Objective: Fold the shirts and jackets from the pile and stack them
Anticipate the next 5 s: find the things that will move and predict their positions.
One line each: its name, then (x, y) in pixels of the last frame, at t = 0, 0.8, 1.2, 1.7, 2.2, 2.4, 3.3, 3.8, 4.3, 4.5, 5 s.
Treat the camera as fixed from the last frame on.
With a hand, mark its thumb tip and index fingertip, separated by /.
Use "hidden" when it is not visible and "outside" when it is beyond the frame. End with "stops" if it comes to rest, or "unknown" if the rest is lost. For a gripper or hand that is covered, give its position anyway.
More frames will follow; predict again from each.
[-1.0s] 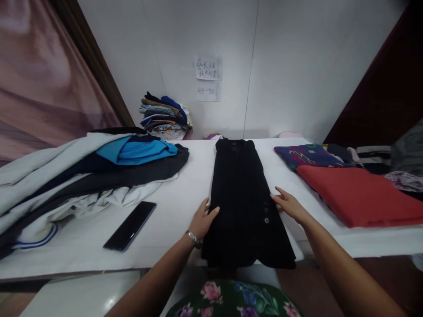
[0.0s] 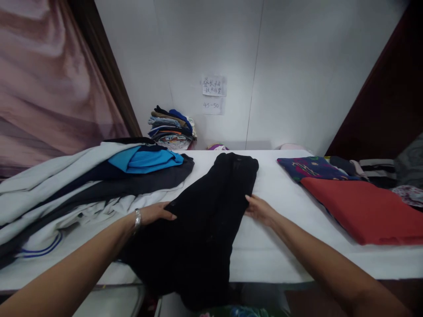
black jacket: (206, 216) (206, 206) (221, 210) (229, 207) (227, 206) (226, 207) (230, 208) stops
left hand: (176, 218)/(182, 211) (173, 203)/(183, 195) (184, 193)/(191, 191) (207, 204)/(209, 193) (206, 211)/(209, 201) (208, 198)/(206, 190) unknown
right hand: (244, 196)/(244, 194) (269, 175)/(268, 174) (307, 220)/(308, 220) (278, 179)/(271, 168) (280, 190)/(271, 185) (278, 187)/(271, 186) (262, 177)/(267, 174) (281, 174)/(279, 172) (290, 205)/(289, 198) (286, 199)/(283, 192) (261, 212)/(257, 200)

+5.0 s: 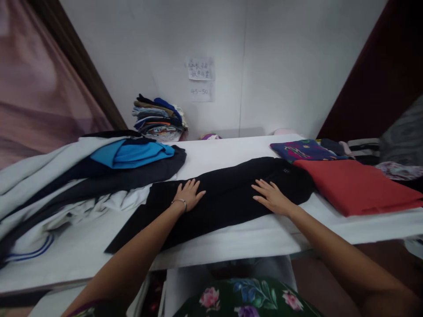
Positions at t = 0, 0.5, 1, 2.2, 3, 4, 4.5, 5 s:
black jacket: (221, 198) (221, 198) (221, 198) (230, 199) (213, 200) (217, 197) (215, 196) (223, 195)
left hand: (204, 191)/(199, 181) (206, 192)/(200, 183) (175, 199)/(174, 195) (174, 215)/(167, 205) (193, 203)/(188, 193) stops
right hand: (254, 197)/(250, 185) (223, 189)/(223, 179) unknown

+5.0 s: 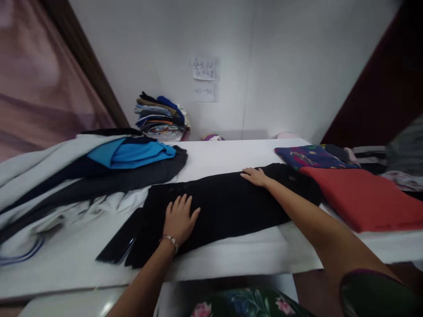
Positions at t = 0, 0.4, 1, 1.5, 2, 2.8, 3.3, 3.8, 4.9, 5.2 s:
black jacket: (221, 207) (221, 207) (234, 215) (234, 210) (235, 209) (209, 201) (196, 202) (197, 202) (200, 202) (202, 202)
left hand: (193, 211)/(187, 200) (196, 212)/(190, 201) (153, 219)/(140, 216) (151, 203)/(140, 205) (153, 200)/(152, 206) (138, 182)/(127, 158) (135, 187)/(121, 168) (178, 201)/(182, 192) (168, 205)/(176, 196) (170, 204)/(175, 196)
right hand: (241, 173)/(241, 170) (210, 202)/(208, 191) (211, 203)/(209, 192) unknown

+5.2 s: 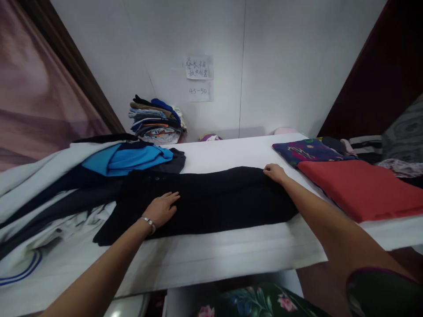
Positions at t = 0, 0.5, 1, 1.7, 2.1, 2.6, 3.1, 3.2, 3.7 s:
black jacket: (206, 203) (204, 203) (205, 209) (205, 209) (205, 209) (205, 209) (205, 209) (205, 209) (214, 211)
left hand: (175, 205)/(180, 197) (188, 188)/(185, 180) unknown
right hand: (265, 172)/(264, 173) (266, 172)/(264, 171) (243, 178)/(241, 172) (252, 173)/(251, 171) (268, 199)/(262, 189) (252, 212)/(245, 196) (200, 199)/(202, 188) (201, 201)/(202, 190) unknown

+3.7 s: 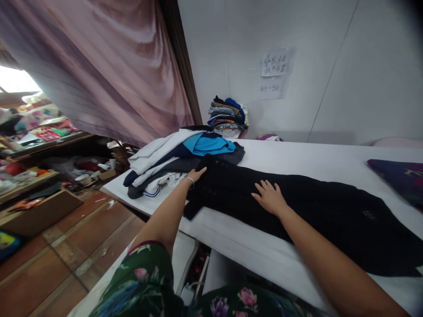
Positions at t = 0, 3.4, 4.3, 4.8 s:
black jacket: (278, 203) (326, 210) (322, 210) (322, 210)
left hand: (207, 169)/(197, 171) (321, 197)/(309, 180) (321, 203)/(311, 186) (291, 187)/(281, 176)

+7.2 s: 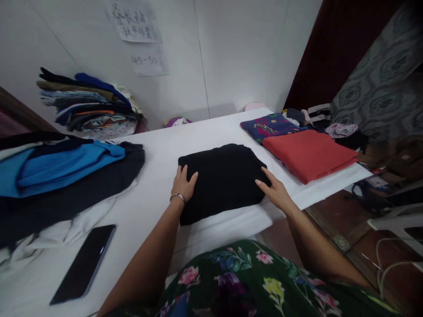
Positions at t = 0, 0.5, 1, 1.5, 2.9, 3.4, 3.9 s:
black jacket: (221, 181) (221, 181) (221, 180) (223, 180) (219, 179) (226, 163) (219, 175)
left hand: (196, 173)/(186, 166) (196, 175)/(185, 167) (194, 209)/(179, 190) (188, 212)/(185, 192) (180, 189)/(183, 174) (163, 139)/(175, 146) (179, 161)/(178, 167)
right hand: (257, 181)/(261, 167) (256, 180)/(256, 171) (268, 193)/(264, 184) (267, 193)/(265, 191) (261, 177)/(254, 166) (245, 105)/(244, 99) (246, 150)/(248, 146)

